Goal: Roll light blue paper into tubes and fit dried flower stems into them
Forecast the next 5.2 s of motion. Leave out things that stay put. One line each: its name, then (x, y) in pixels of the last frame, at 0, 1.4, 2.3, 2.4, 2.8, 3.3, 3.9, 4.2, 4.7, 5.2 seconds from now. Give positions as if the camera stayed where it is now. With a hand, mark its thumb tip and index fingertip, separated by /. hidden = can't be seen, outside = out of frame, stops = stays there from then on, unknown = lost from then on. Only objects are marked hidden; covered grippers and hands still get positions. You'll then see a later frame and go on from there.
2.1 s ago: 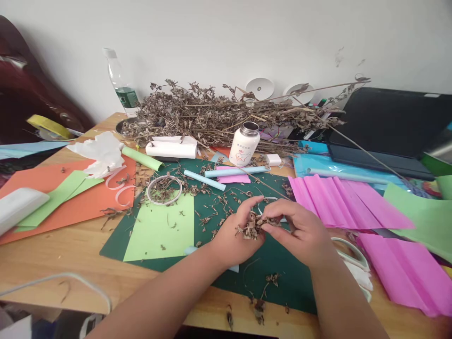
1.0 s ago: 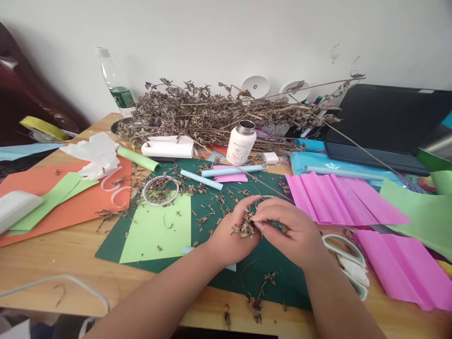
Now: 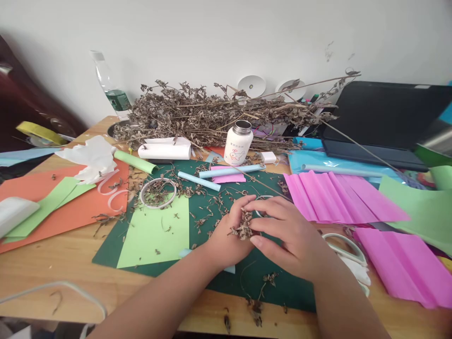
right hand: (254, 234)/(247, 235) (265, 232)/(261, 240) (249, 232)/(245, 233) (254, 228)/(252, 234) (253, 225)/(257, 227) (260, 229)/(250, 233) (263, 219)/(260, 224) (257, 231)/(251, 235) (271, 222)/(255, 217) (252, 222)/(246, 229)

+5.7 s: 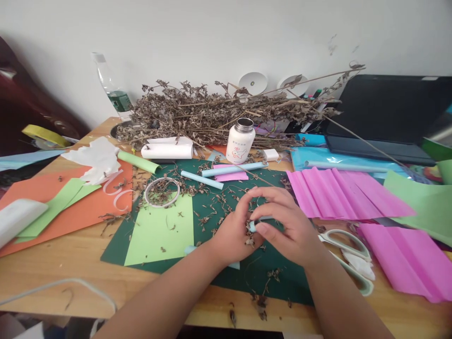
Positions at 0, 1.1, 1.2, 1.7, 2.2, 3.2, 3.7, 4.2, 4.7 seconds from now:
light blue paper tube: (253, 226) (253, 224) (256, 225) (252, 222) (246, 216) (251, 221) (250, 222) (251, 228) (232, 217)
left hand: (261, 234)/(255, 190) (263, 232)/(247, 186) (264, 233)/(246, 186) (261, 230)/(244, 184) (257, 224)/(240, 181) (268, 236)/(246, 185) (264, 233)/(249, 186) (267, 240)/(263, 201) (244, 213)/(249, 200)
right hand: (254, 223)/(252, 222) (254, 227)/(241, 210) (253, 229)/(246, 215) (265, 220)/(258, 224) (259, 220)/(247, 209) (265, 222)/(258, 223) (262, 225)/(250, 211) (258, 233)/(252, 234) (264, 228)/(257, 227)

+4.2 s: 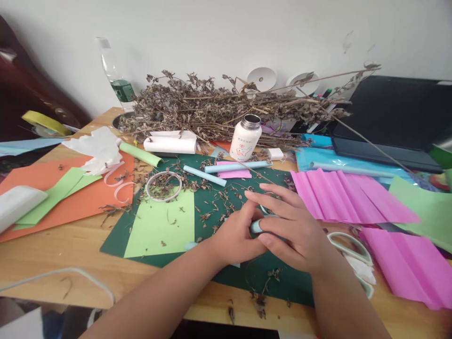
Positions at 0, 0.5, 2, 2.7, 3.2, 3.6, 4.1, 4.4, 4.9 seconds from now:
light blue paper tube: (256, 227) (237, 215) (223, 198) (231, 201) (222, 201) (222, 202) (225, 209) (227, 215) (223, 209)
left hand: (272, 240)/(269, 201) (249, 211)/(256, 198) (216, 176)/(217, 178) (230, 182)/(233, 184) (201, 172)/(217, 183) (205, 175)/(220, 188) (210, 177)/(224, 191) (213, 182)/(222, 196) (210, 180)/(213, 193)
right hand: (263, 232)/(257, 233) (267, 228)/(261, 226) (244, 209)/(240, 211) (256, 200)/(253, 206) (248, 219)/(248, 222) (242, 231)/(240, 212) (241, 228)/(231, 222) (239, 237)/(231, 223) (242, 237)/(225, 217)

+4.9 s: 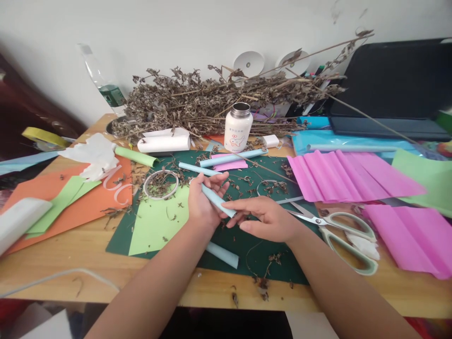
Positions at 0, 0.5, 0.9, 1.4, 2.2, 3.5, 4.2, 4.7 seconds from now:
light blue paper tube: (218, 201) (216, 200) (211, 194) (222, 204) (250, 226) (252, 223) (250, 218) (249, 223)
left hand: (203, 173)/(207, 186) (207, 177)/(211, 190) (194, 170)/(202, 183) (224, 184)/(232, 186) (268, 231)/(263, 238) (271, 233)/(268, 235) (264, 226)/(253, 229) (270, 232)/(271, 233)
right hand: (238, 226)/(219, 208) (239, 215)/(220, 213) (255, 204)/(244, 202) (253, 213)/(250, 218) (262, 221)/(252, 228) (257, 224)/(254, 226) (261, 219)/(247, 207) (258, 227)/(248, 228)

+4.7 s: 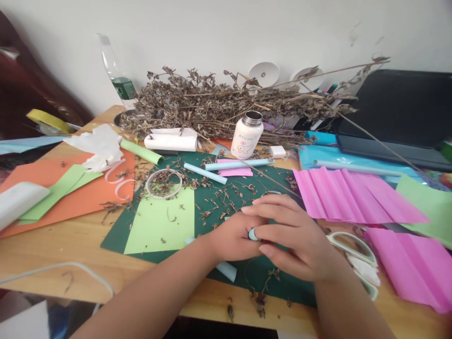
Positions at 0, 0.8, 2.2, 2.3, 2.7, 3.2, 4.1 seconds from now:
left hand: (275, 246)/(275, 247) (269, 241)/(260, 244) (270, 237)/(264, 244) (270, 237)/(258, 244) (273, 239)/(261, 246) (274, 242)/(261, 245) (275, 237)/(262, 242)
right hand: (264, 240)/(254, 240) (265, 231)/(259, 237) (291, 215)/(274, 217) (317, 186)/(298, 187) (284, 200)/(285, 196) (276, 199)/(283, 200) (291, 189)/(288, 188)

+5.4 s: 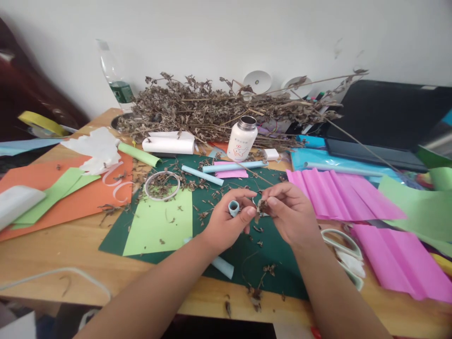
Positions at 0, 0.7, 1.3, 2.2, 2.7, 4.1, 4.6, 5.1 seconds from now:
light blue paper tube: (234, 209) (232, 213) (235, 217) (249, 224) (249, 227) stops
small dried flower sprig: (263, 206) (251, 204) (251, 207) (260, 223) (257, 230) hidden hidden hidden
left hand: (255, 210)/(253, 197) (251, 203)/(247, 203) (255, 204)/(249, 209) (272, 232)/(261, 234) (268, 233)/(262, 236) (265, 234)/(266, 236) stops
right hand: (266, 199)/(271, 198) (260, 214)/(261, 204) (257, 209)/(248, 199) (266, 217)/(259, 213) (262, 226)/(256, 229) (260, 235)/(257, 233) (265, 241)/(260, 237) (261, 242)/(256, 233)

